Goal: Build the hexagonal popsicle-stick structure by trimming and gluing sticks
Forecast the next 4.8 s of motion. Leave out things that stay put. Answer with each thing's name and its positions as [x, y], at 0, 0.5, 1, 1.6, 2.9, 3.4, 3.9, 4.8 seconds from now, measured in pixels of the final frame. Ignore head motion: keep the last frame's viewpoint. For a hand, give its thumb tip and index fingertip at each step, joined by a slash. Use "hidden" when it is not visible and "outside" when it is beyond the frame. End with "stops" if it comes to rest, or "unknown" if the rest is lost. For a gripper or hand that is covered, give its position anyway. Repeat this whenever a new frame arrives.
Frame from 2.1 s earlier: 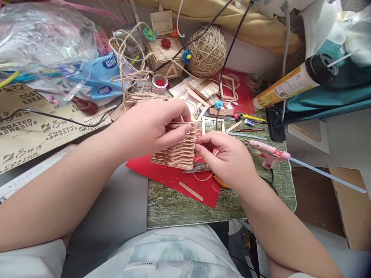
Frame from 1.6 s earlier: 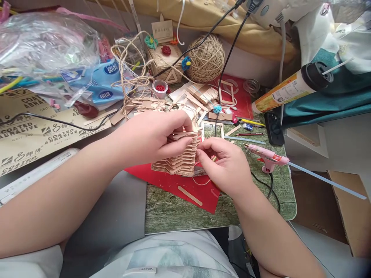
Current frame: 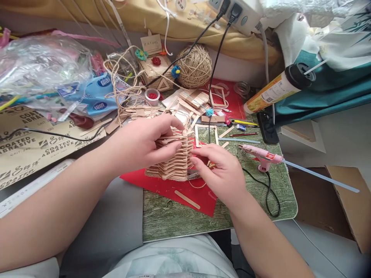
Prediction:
hexagonal popsicle-stick structure: [169, 158] [170, 158] [170, 158] [170, 158] [165, 156] [166, 158] [168, 159] [159, 158]
orange-handled scissors: [208, 171] [208, 171] [208, 171] [212, 173] hidden hidden [238, 191] [220, 191]
left hand: [177, 146]/[180, 134] [177, 146]/[179, 136] [178, 147]/[180, 138] [177, 142]/[179, 134] [178, 142]/[179, 134] [180, 145]/[181, 138] [177, 149]/[188, 142] [170, 146]/[178, 135]
right hand: [196, 159]/[190, 156] [193, 155]/[188, 160] [195, 157]/[191, 162] [225, 181]/[215, 172] unknown

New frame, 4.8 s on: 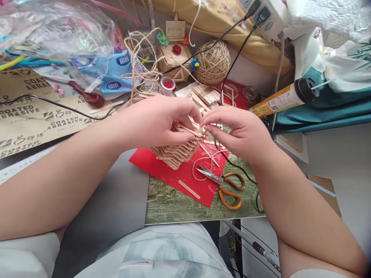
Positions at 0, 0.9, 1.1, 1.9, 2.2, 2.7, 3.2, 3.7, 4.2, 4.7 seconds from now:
hexagonal popsicle-stick structure: [176, 145] [178, 145] [179, 147] [178, 145] [179, 144] [178, 143] [182, 144] [180, 153] [177, 162] [177, 162]
piece of jute twine: [202, 128] [217, 114] [219, 105] [214, 121] [207, 133] [202, 125] [210, 121] [227, 181] [235, 234] [274, 251]
left hand: [190, 134]/[197, 126] [188, 136]/[191, 135] [188, 137]/[192, 137] [192, 135]/[201, 132] [194, 134]/[204, 125] [194, 135]/[207, 127] [191, 143]/[204, 120] [194, 188]/[198, 172] [229, 244]/[219, 241] [218, 241]/[212, 236]
right hand: [206, 128]/[201, 130] [227, 106]/[224, 109] [232, 96]/[232, 99] [220, 123]/[221, 112] [216, 143]/[211, 136] [201, 126]/[198, 128] [226, 112]/[220, 119] [236, 178]/[230, 179] [250, 238]/[245, 231] [364, 277]/[353, 263]

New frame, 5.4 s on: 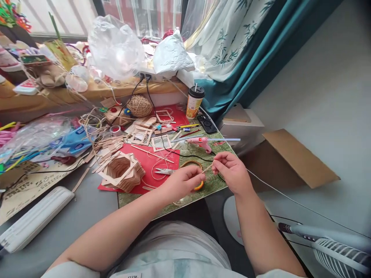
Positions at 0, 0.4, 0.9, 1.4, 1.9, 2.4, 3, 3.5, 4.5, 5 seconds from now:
orange-handled scissors: [184, 173] [184, 174] [187, 175] [194, 187] [189, 189] [189, 186] [193, 168] [197, 169] stops
piece of jute twine: [205, 169] [163, 191] [160, 187] [164, 179] [165, 177] [165, 181] [163, 193] [137, 191] [83, 166] [76, 159]
left hand: [206, 175]/[204, 179] [174, 169]/[176, 176] [164, 165]/[167, 170] [171, 163]/[168, 174] [175, 166]/[169, 177] [174, 170]/[167, 180] [191, 226]/[193, 235] [171, 221]/[177, 208] [131, 187]/[104, 172] [130, 189]/[106, 172]
right hand: [213, 161]/[215, 160] [189, 181]/[185, 174] [196, 180]/[192, 171] [193, 191]/[189, 192] [184, 192]/[181, 191] [181, 185]/[187, 189] [198, 173]/[197, 167] unknown

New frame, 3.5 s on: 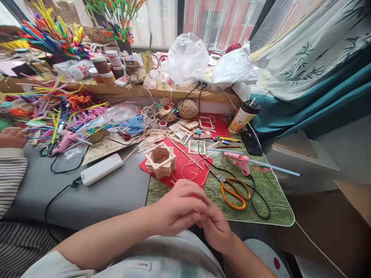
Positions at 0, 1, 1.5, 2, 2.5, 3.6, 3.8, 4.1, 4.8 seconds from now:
hexagonal popsicle-stick structure: [161, 161] [162, 162] [161, 162] [165, 165] [165, 160] [167, 163] stops
piece of jute twine: [176, 181] [158, 146] [147, 138] [178, 148] [191, 167] [186, 171] [187, 172] [186, 169] [185, 167]
left hand: [199, 221]/[207, 213] [162, 175]/[147, 154] [161, 176]/[149, 154] [161, 179]/[155, 157] [156, 170]/[151, 156] [163, 178]/[157, 161] [152, 165]/[150, 152] [152, 141]/[153, 140] [160, 149]/[161, 149]

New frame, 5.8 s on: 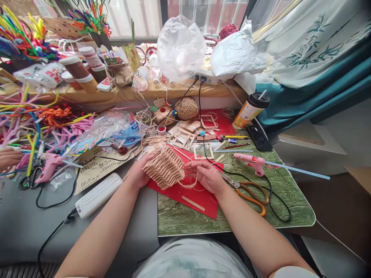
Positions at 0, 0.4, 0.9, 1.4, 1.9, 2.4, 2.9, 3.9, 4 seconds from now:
hexagonal popsicle-stick structure: [164, 166] [166, 164] [167, 159] [171, 159] [172, 163] [169, 168] [168, 169] [163, 164] [163, 164]
piece of jute twine: [189, 181] [190, 180] [189, 176] [191, 176] [192, 179] [190, 181] [188, 185] [204, 207] [206, 204]
right hand: [198, 167]/[193, 166] [203, 168]/[199, 167] [203, 164]/[200, 164] [203, 161]/[200, 161] [199, 162]/[196, 161] [192, 167]/[190, 169] [187, 168]/[188, 173] [220, 185]/[220, 192] [229, 185]/[229, 193]

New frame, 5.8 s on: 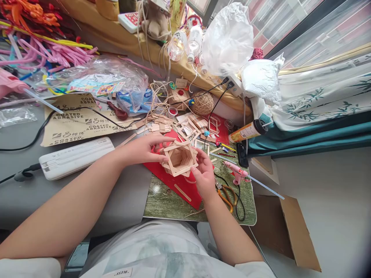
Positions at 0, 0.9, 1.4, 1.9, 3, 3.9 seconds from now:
left hand: [169, 161]/[175, 142] [164, 138]/[165, 135] [157, 140]/[150, 144] [158, 136]/[146, 142] [149, 141]/[141, 144] [155, 127]/[147, 138]
right hand: [192, 165]/[196, 150] [190, 158]/[193, 148] [189, 157]/[192, 148] [190, 158]/[194, 144] [173, 154]/[176, 137] [191, 171]/[195, 158]

